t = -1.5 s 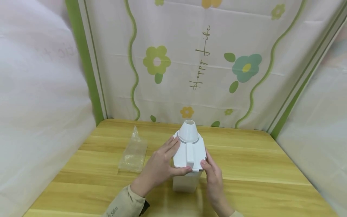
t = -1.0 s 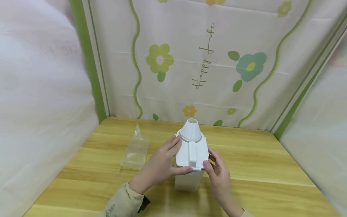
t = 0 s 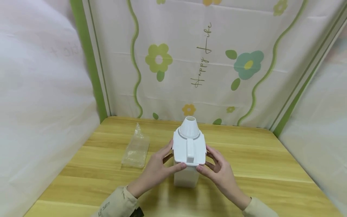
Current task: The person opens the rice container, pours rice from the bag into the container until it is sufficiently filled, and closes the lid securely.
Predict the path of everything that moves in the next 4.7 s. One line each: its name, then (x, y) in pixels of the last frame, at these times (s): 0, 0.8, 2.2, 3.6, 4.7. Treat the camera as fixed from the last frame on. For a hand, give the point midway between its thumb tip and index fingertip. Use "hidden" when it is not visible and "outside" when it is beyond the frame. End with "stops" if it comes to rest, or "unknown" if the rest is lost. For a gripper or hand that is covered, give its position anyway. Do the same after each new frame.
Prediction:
right hand: (202, 157) (200, 156) (200, 156) (200, 151) (200, 149)

